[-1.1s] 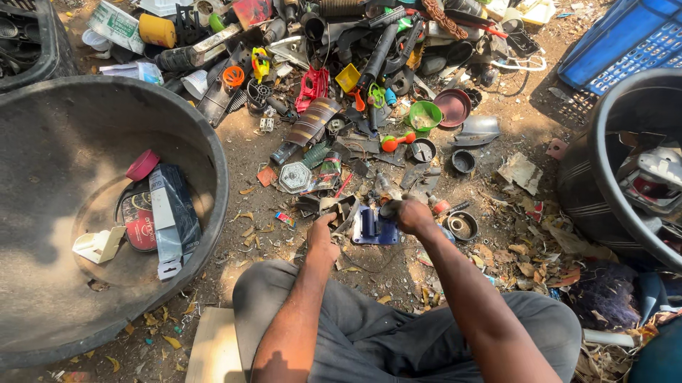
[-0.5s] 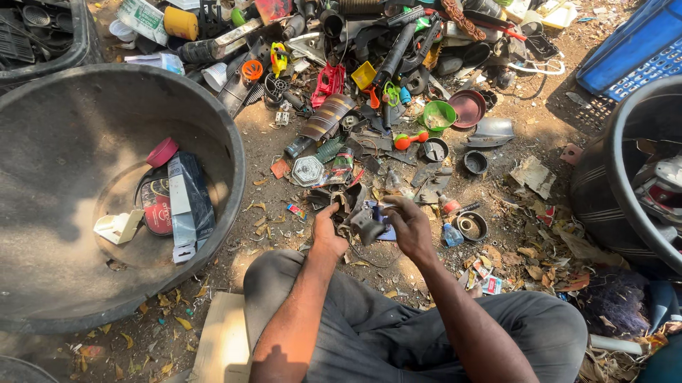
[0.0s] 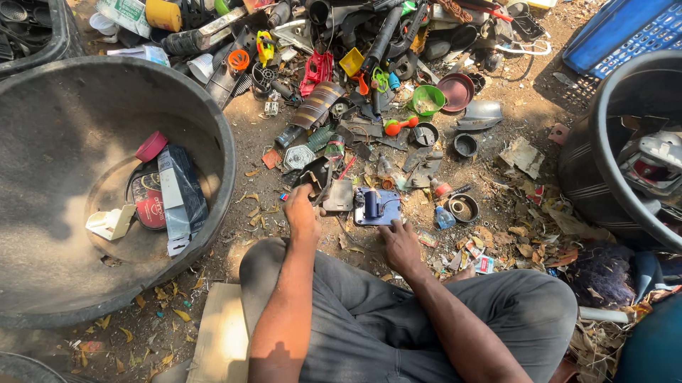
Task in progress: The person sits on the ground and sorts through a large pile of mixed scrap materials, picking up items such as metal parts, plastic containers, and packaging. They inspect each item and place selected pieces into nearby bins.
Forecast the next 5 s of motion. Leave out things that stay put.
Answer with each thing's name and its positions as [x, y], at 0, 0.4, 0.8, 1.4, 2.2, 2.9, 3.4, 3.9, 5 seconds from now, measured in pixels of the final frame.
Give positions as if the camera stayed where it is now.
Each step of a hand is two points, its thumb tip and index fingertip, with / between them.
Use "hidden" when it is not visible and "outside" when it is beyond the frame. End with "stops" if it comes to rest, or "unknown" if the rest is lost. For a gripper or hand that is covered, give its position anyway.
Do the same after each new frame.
blue plastic panel: [377, 206] [377, 206] [380, 221] [144, 155] [146, 199] stops
broken black plastic casing: [314, 176] [126, 159] hidden hidden hidden hidden hidden hidden hidden
curved grey plastic cover: [481, 115] [481, 115] [481, 115] [481, 115] [481, 115] [481, 115] [492, 115] [367, 204] [564, 188]
small black plastic cup: hidden [299, 201] [152, 242] stops
flat dark grey plastic shard: [422, 167] [422, 167] [422, 167] [422, 167] [410, 180] hidden hidden [384, 214] [542, 208]
left hand: [307, 185]/[312, 183] [120, 183]/[99, 176] [297, 223]/[285, 213] [172, 189]/[192, 171] [355, 217]/[348, 212] [364, 220]/[359, 218] [359, 215]/[357, 210] [365, 211]/[364, 206] [340, 207]/[327, 206]
right hand: [386, 240]/[382, 224] [331, 225]/[342, 182] [393, 220]/[392, 229] [423, 198]/[421, 197] [417, 192]/[413, 191] [416, 178]/[422, 183] [458, 132]/[462, 125] [379, 248]/[366, 236] [566, 202]/[562, 199]

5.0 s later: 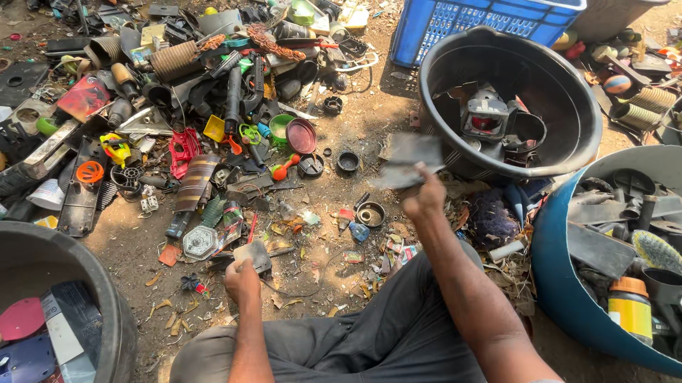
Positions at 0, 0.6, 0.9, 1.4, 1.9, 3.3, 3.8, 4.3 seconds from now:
square grey and black box: [253, 256] [302, 255] [318, 238] [306, 242] [297, 231] [310, 265] [403, 225] hidden
curved grey plastic cover: [413, 152] [484, 147] [484, 147] [484, 147] [484, 147] [484, 147] [484, 147] hidden
dark printed plastic package: [231, 223] [231, 223] [231, 223] [283, 229] [312, 190] [311, 241] [411, 211] hidden
left hand: [251, 256]/[240, 260] [287, 252]/[281, 251] [219, 237]/[203, 237] [261, 238]/[265, 235] [174, 232]/[158, 230] [288, 253]/[304, 246] [277, 252]/[283, 250] [193, 259]/[179, 259]
right hand: [418, 163]/[416, 162] [304, 249]/[302, 234] [315, 234]/[316, 219] [315, 238]/[315, 206] [323, 200]/[324, 195] [321, 238]/[310, 229] [404, 234]/[408, 218] [444, 202]/[452, 177]

